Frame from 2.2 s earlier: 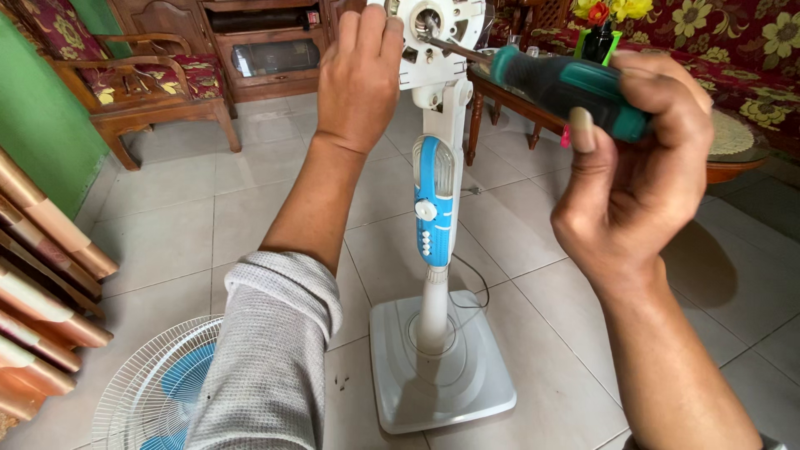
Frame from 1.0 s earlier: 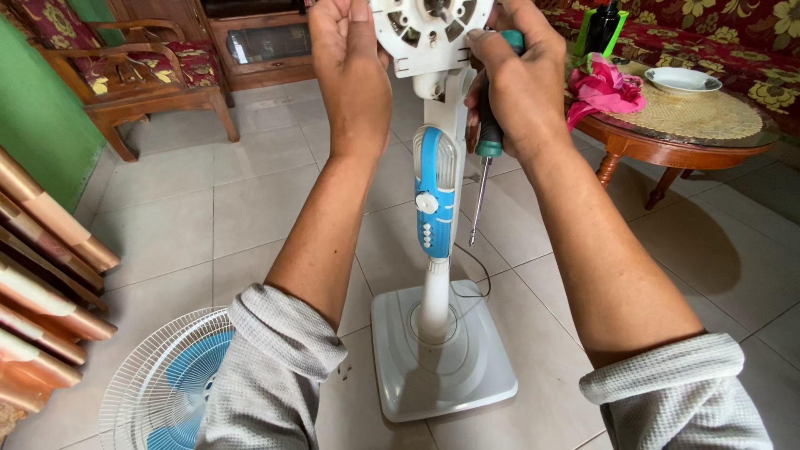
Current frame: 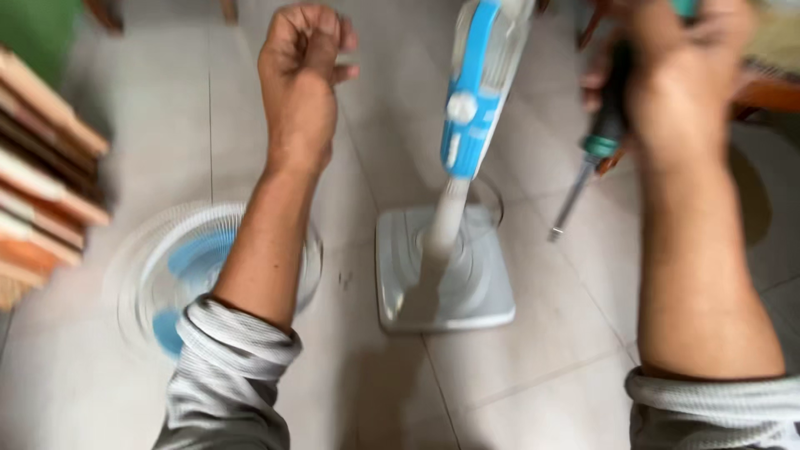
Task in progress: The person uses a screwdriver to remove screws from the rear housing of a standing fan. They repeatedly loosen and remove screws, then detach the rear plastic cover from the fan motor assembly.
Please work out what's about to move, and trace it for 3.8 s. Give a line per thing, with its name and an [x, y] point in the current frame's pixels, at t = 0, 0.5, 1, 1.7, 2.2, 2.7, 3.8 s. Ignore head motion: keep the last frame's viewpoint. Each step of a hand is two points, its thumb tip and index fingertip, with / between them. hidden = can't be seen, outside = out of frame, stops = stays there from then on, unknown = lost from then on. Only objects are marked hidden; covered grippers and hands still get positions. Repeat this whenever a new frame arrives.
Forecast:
green and black screwdriver: [606, 125] [543, 279] [531, 257] outside outside outside outside
left hand: [330, 18]/[338, 29] [336, 264]/[333, 272] [347, 247]/[344, 240] outside outside outside outside
right hand: [625, 4]/[621, 16] [520, 227]/[511, 213] [509, 210]/[500, 201] outside outside outside outside

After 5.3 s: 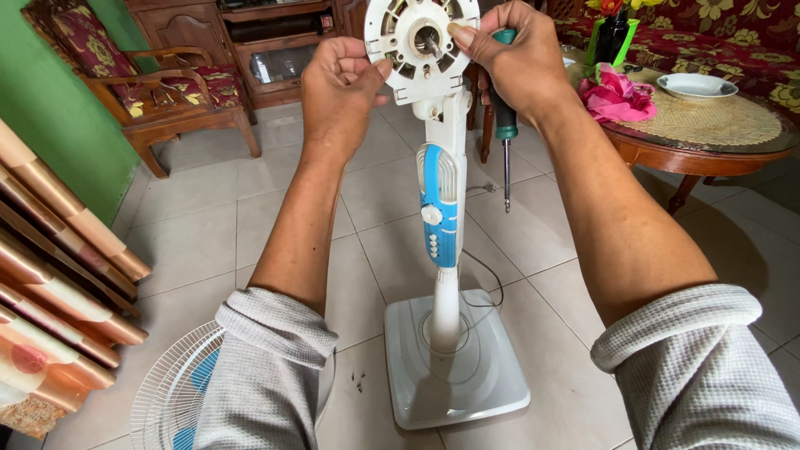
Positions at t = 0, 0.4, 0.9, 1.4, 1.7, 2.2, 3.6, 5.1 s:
green and black screwdriver: [505, 119] [506, 121] [498, 123] [481, 152] [494, 155] [486, 164] [487, 165] [467, 15]
round white fan motor cover: [422, 40] [419, 42] [419, 42] [421, 44] [418, 43] [416, 43] [412, 35] [410, 26]
left hand: [389, 62]/[371, 49] [393, 64]/[372, 50] [389, 61]/[368, 49] [391, 71]/[397, 81] [395, 97]/[397, 90] [415, 91]/[399, 104] [413, 83]/[393, 86] [389, 40]/[373, 16]
right hand: [456, 31]/[478, 37] [454, 33]/[475, 39] [456, 27]/[474, 39] [450, 61]/[455, 84] [456, 78]/[451, 82] [428, 81]/[454, 90] [428, 81]/[461, 90] [437, 35]/outside

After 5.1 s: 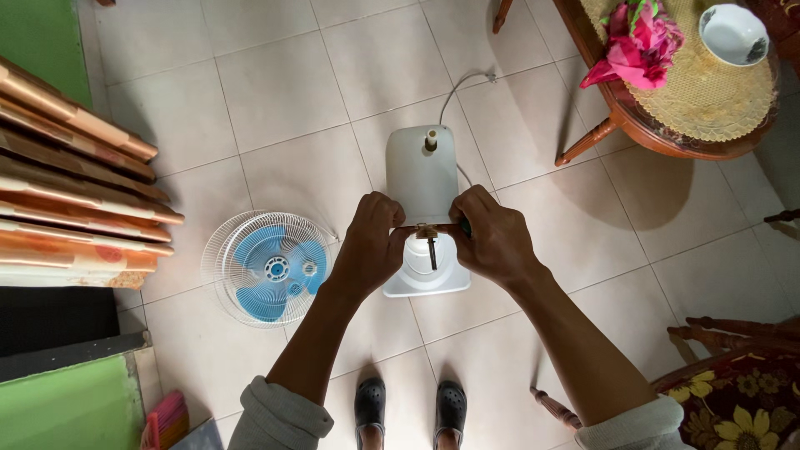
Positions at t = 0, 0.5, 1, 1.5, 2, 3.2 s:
green and black screwdriver: [465, 226] [457, 234] [533, 263] [503, 236] hidden [489, 258]
round white fan motor cover: [424, 225] [420, 228] [425, 234] [426, 238] [411, 232] [416, 249]
left hand: [408, 226]/[398, 219] [408, 235]/[399, 221] [409, 234]/[408, 224] [465, 247]/[366, 225] [454, 222]/[372, 213] [436, 253]/[398, 234]
right hand: [443, 224]/[458, 215] [430, 235]/[437, 212] [433, 231]/[443, 220] [424, 179]/[470, 128] [392, 192]/[442, 151] [403, 200]/[448, 170]

